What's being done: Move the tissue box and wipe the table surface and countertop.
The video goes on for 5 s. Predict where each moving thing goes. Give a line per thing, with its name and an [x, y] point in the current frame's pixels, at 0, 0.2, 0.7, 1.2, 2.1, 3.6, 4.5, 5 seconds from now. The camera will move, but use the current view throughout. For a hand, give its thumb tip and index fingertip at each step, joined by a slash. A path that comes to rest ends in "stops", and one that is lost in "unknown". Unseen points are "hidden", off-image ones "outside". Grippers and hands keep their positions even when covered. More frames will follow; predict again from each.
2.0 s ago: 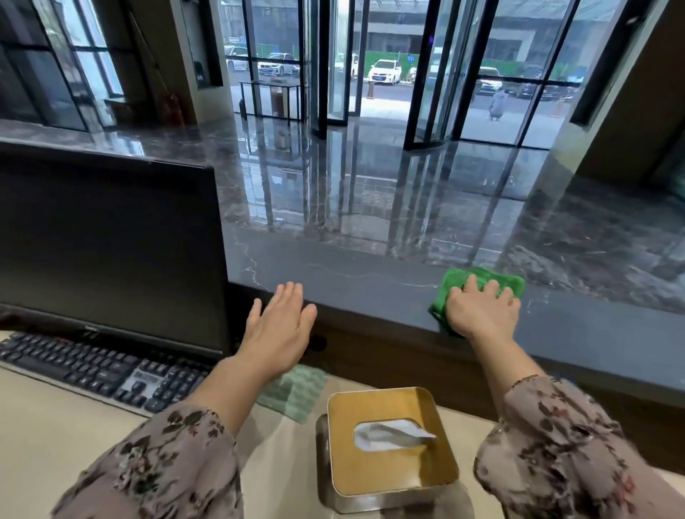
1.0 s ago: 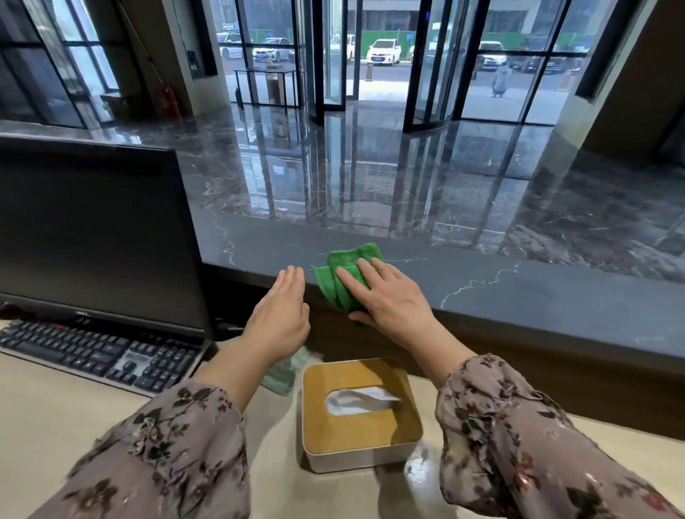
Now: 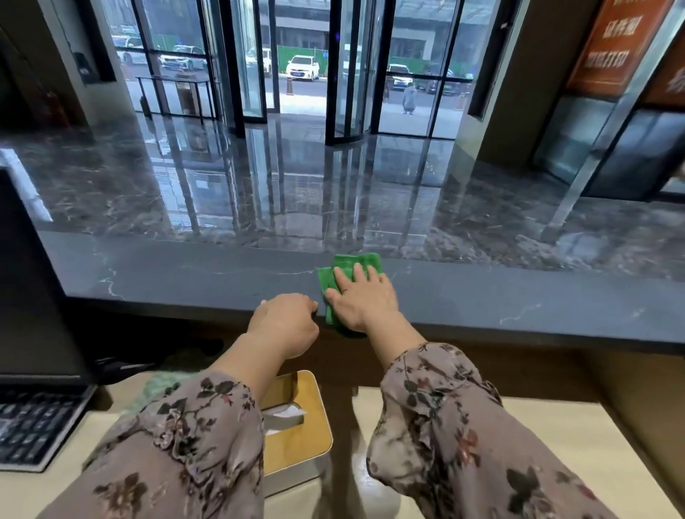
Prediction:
green cleaning cloth: [349, 285] [357, 287] [485, 288] [329, 273] [440, 287] [350, 294] [660, 313] [516, 283]
left hand: [307, 314]/[316, 302] [318, 309]/[312, 312] [318, 308]/[309, 316] [313, 310]/[310, 308] [321, 312]/[319, 315] [322, 329]/[318, 313] [541, 324]/[519, 296] [518, 314]/[508, 306]
right hand: [330, 286]/[339, 263] [345, 286]/[350, 262] [463, 284]/[479, 269] [314, 272]/[320, 250] [419, 282]/[438, 264] [343, 336]/[350, 291] [643, 301]/[670, 293] [509, 279]/[509, 259]

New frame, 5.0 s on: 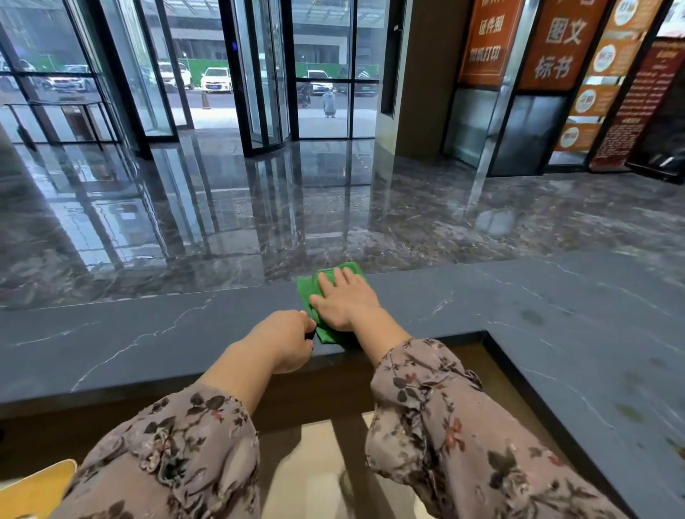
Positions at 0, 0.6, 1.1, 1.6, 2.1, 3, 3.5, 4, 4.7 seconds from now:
green cleaning cloth: [330, 295] [432, 282] [333, 321] [422, 316] [467, 315] outside outside outside outside
left hand: [309, 336]/[312, 325] [309, 335]/[315, 309] [301, 347]/[308, 309] [310, 353]/[316, 332] [351, 384]/[362, 330] [529, 508]/[522, 436] [642, 506]/[600, 436] outside outside
right hand: [315, 294]/[325, 269] [419, 276]/[430, 260] [322, 327]/[325, 295] [430, 335]/[420, 293] [468, 344]/[471, 300] outside outside outside outside

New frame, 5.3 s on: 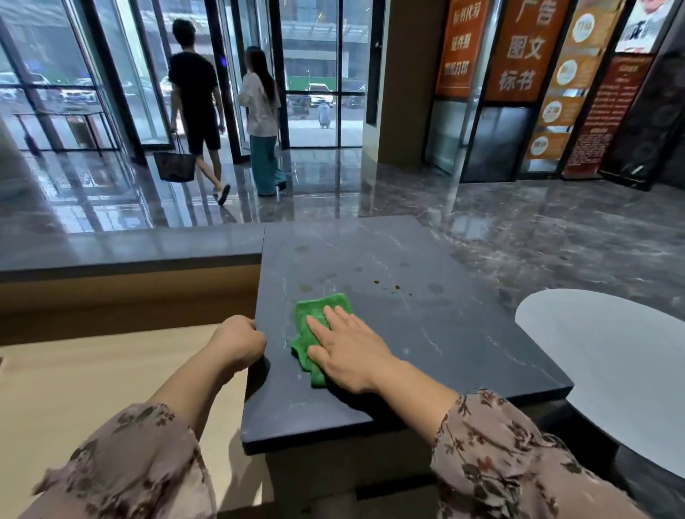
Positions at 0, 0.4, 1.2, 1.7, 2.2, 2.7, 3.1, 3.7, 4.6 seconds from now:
green cleaning cloth: [320, 332] [446, 299] [300, 323] [428, 269] [290, 276] [407, 260] [433, 258] [286, 272] [374, 243]
left hand: [256, 343]/[269, 349] [255, 332]/[260, 339] [246, 291]/[258, 330] [261, 278]/[275, 296] [252, 273]/[272, 294] [281, 256]/[269, 278] [289, 252]/[269, 276] [270, 239]/[267, 268] [302, 287]/[279, 287]
right hand: [313, 342]/[312, 310] [434, 307]/[435, 284] [299, 339]/[287, 307] [413, 276]/[424, 258] [272, 288]/[282, 263] [395, 266]/[401, 250] [415, 268]/[427, 250] [273, 287]/[273, 263] [355, 251]/[368, 235]

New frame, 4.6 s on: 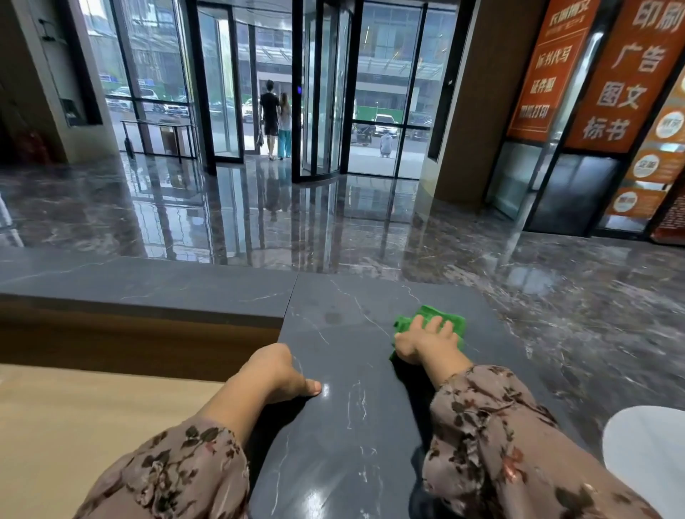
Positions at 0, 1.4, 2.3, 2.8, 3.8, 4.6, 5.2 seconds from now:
green cleaning cloth: [429, 329] [347, 294] [448, 294] [304, 287] [457, 299] [288, 319] [257, 420]
left hand: [325, 389]/[297, 375] [323, 386]/[287, 376] [322, 382]/[279, 358] [320, 379]/[271, 339] [323, 378]/[272, 339] [317, 382]/[261, 346] [231, 434]/[232, 423]
right hand: [403, 337]/[422, 314] [326, 303]/[342, 282] [432, 300]/[445, 286] [291, 294]/[298, 278] [436, 303]/[455, 292] [281, 329]/[282, 305] [237, 442]/[243, 414]

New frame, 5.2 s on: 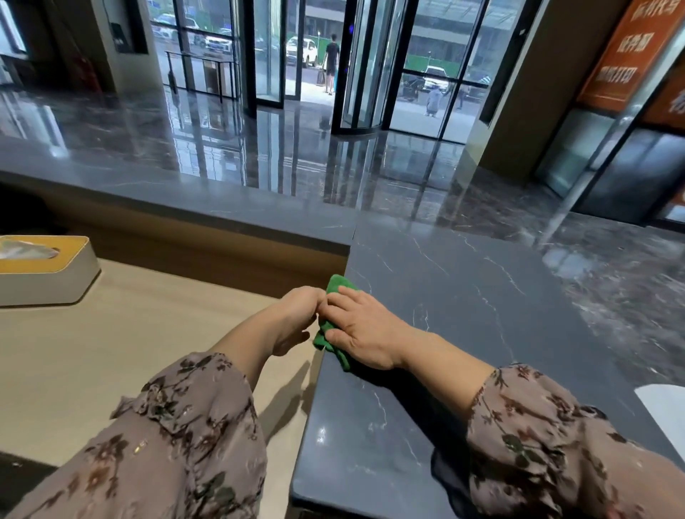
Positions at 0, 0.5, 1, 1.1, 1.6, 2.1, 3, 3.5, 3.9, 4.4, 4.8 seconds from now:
green cleaning cloth: [336, 318] [343, 278] [315, 370] [307, 406] [322, 453] [570, 506] [549, 475] [623, 478] [552, 385] [532, 293] [531, 268]
left hand: [325, 318]/[325, 310] [302, 279]/[310, 307] [273, 288]/[296, 321] [272, 298]/[296, 334] [289, 365]/[306, 387] [429, 421]/[432, 489] [465, 406]/[424, 434] [525, 387]/[487, 416] [535, 369]/[507, 376] [532, 343]/[517, 341] [531, 344]/[513, 338]
right hand: [323, 329]/[322, 314] [332, 280]/[333, 273] [298, 354]/[314, 350] [290, 387]/[305, 383] [304, 515]/[295, 445] outside/[558, 469] [548, 496]/[534, 432] [588, 480]/[604, 434] [539, 397]/[532, 355] [527, 302]/[521, 279] [524, 272]/[531, 256]

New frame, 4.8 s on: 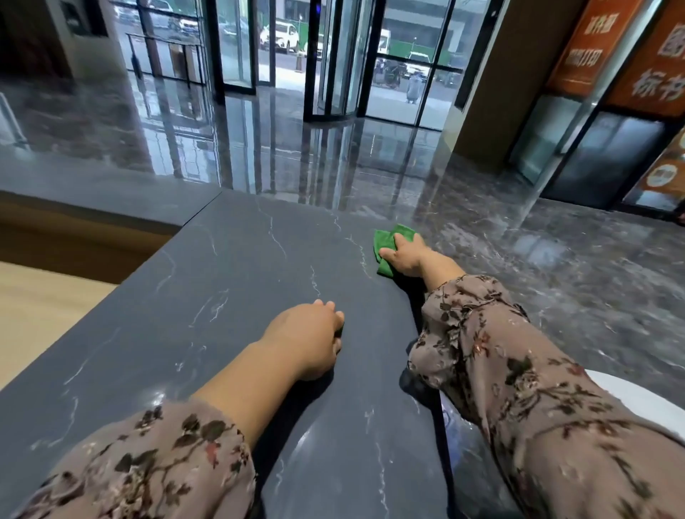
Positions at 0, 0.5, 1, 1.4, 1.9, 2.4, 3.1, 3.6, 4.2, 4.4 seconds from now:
green cleaning cloth: [394, 247] [402, 284] [407, 353] [409, 446] outside [54, 510] outside outside [65, 275] [101, 270]
left hand: [336, 330]/[329, 325] [333, 332]/[332, 329] [320, 355]/[327, 346] [254, 393]/[263, 387] [103, 370]/[130, 345] outside/[7, 387] outside outside outside/[15, 273] [8, 283]/[25, 274]
right hand: [381, 251]/[399, 234] [391, 283]/[415, 273] [397, 355]/[425, 335] [397, 453]/[435, 412] outside outside/[66, 507] outside outside [59, 274]/[69, 262] [93, 266]/[95, 261]

